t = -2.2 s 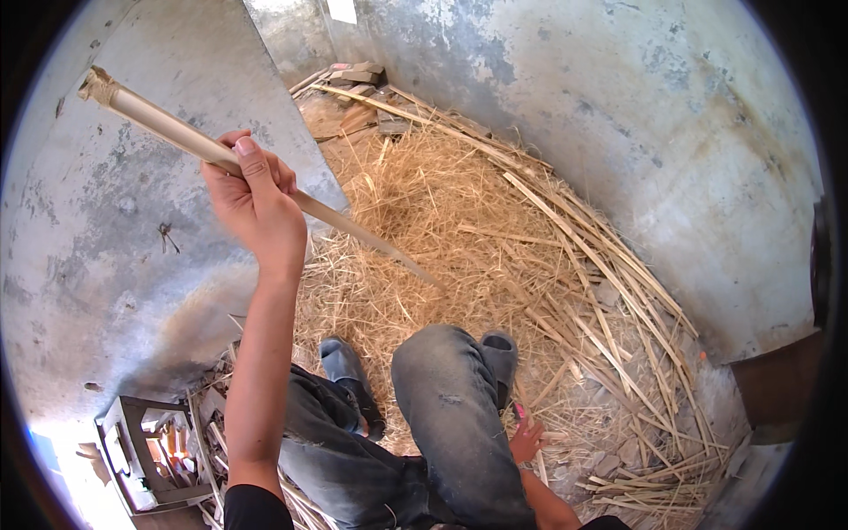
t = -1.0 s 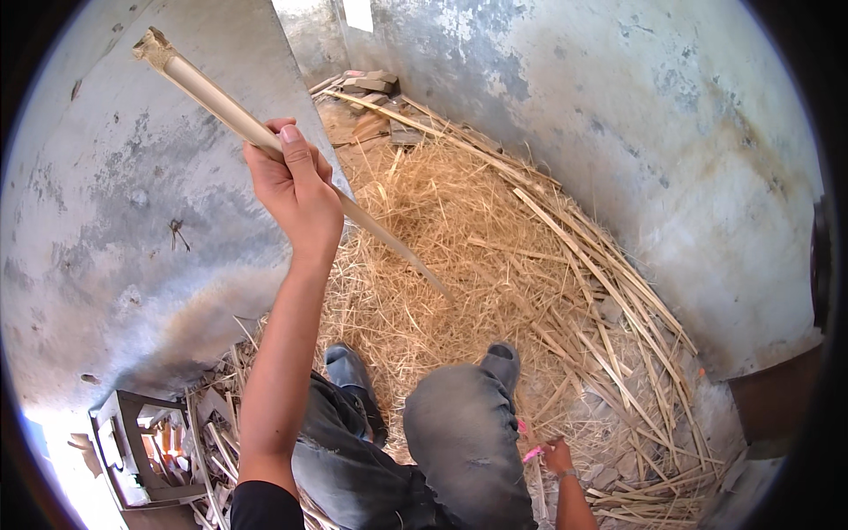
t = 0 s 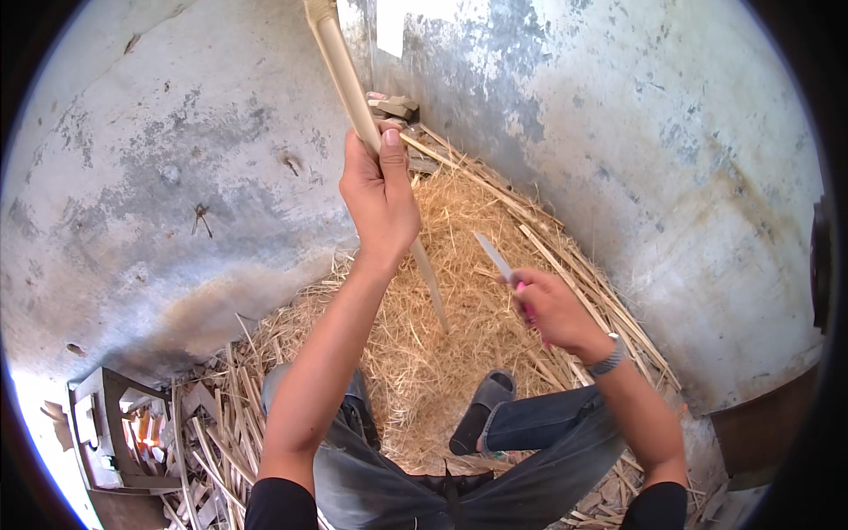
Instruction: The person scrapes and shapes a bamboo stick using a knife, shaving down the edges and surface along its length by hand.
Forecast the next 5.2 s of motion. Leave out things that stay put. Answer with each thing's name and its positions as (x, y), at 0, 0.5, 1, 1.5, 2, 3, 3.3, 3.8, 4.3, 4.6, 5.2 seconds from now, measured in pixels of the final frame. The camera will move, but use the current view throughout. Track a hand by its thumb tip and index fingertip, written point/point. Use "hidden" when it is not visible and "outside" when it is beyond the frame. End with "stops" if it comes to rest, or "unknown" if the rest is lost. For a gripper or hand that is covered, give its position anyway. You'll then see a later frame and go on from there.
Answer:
long split bamboo stick: (388, 179) (405, 181) (404, 181) (397, 190) (395, 185) (395, 186) (385, 180) (372, 185) (354, 180) (344, 178) (335, 186)
knife with pink handle: (511, 276) (453, 301) (528, 259) (491, 267) (459, 332) (451, 351) (488, 265) (459, 324) (451, 316) (446, 312) (461, 354)
left hand: (392, 131)/(395, 132) (405, 132)/(408, 133) (411, 140)/(414, 141) (407, 145)/(407, 147) (404, 148)/(408, 149) (394, 143)/(401, 147) (389, 149)/(399, 160) (369, 142)/(376, 152) (359, 138)/(365, 149) (326, 130)/(336, 143) (288, 158)/(325, 142)
right hand: (516, 282)/(504, 272) (457, 313)/(469, 280) (499, 275)/(485, 275) (488, 279)/(469, 303) (460, 338)/(453, 355) (445, 341)/(448, 354) (478, 279)/(462, 305) (455, 330)/(449, 342) (443, 373)/(448, 378) (444, 317)/(439, 327) (461, 350)/(455, 362)

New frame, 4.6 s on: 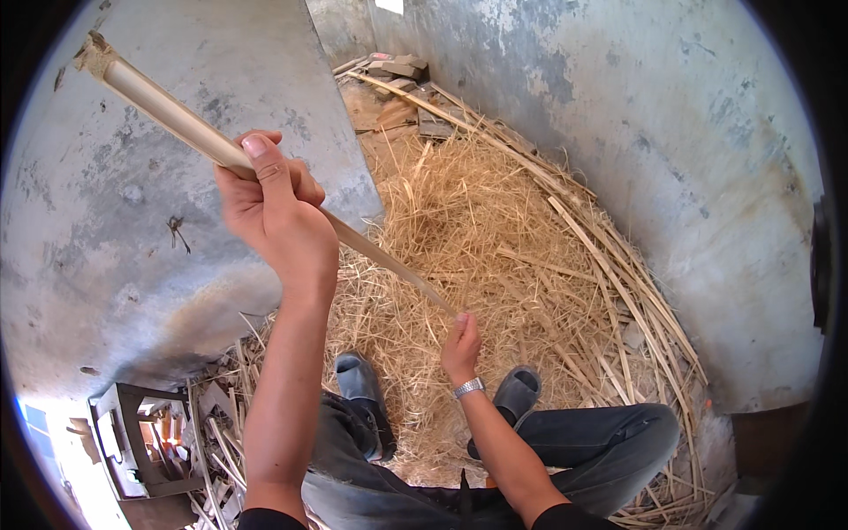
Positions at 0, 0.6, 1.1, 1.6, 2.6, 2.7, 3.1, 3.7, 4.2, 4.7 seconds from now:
long split bamboo stick: (292, 196) (274, 218) (198, 316) (347, 217) (325, 206) (324, 205) (357, 191) (354, 187) (305, 196) (265, 228)
knife with pink handle: (465, 310) (482, 351) (493, 330) (469, 339) (447, 341) (442, 337) (456, 331) (454, 328) (458, 352) (469, 333)
left hand: (250, 132)/(277, 143) (191, 197)/(254, 150) (109, 248)/(128, 189) (334, 124)/(333, 114) (299, 122)/(304, 124) (301, 119)/(306, 121) (337, 105)/(346, 104) (336, 103)/(342, 103) (266, 119)/(276, 123) (207, 158)/(220, 165)
right hand: (462, 317)/(457, 325) (482, 348)/(475, 359) (494, 328)/(480, 342) (470, 346)/(457, 366) (444, 342)/(442, 367) (441, 343)/(439, 370) (458, 329)/(455, 357) (453, 331)/(449, 360) (457, 358)/(457, 380) (478, 327)/(470, 361)

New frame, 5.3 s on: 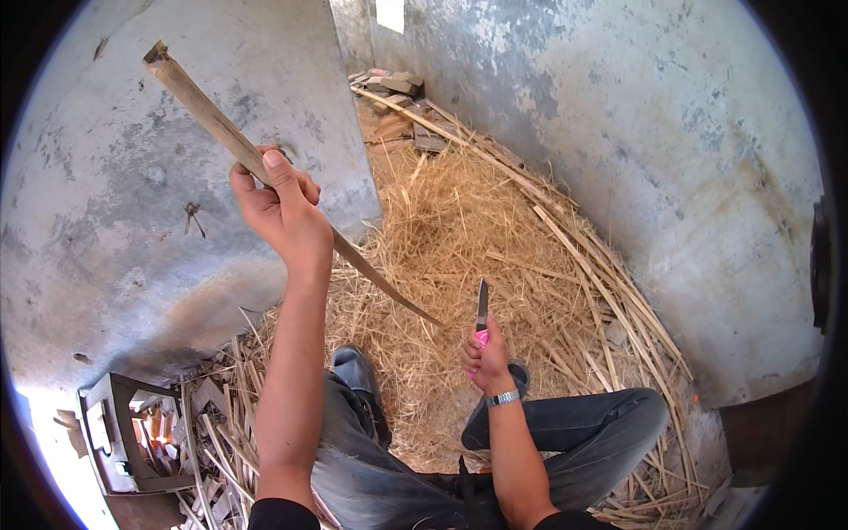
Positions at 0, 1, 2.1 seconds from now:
long split bamboo stick: (302, 209) (382, 180) (614, 237)
knife with pink handle: (482, 326) (686, 393) hidden
left hand: (270, 149)/(274, 150) (404, 223)/(404, 215) (515, 367)/(535, 318)
right hand: (491, 314)/(477, 344) (706, 381)/(702, 360) (482, 373)/(493, 345)

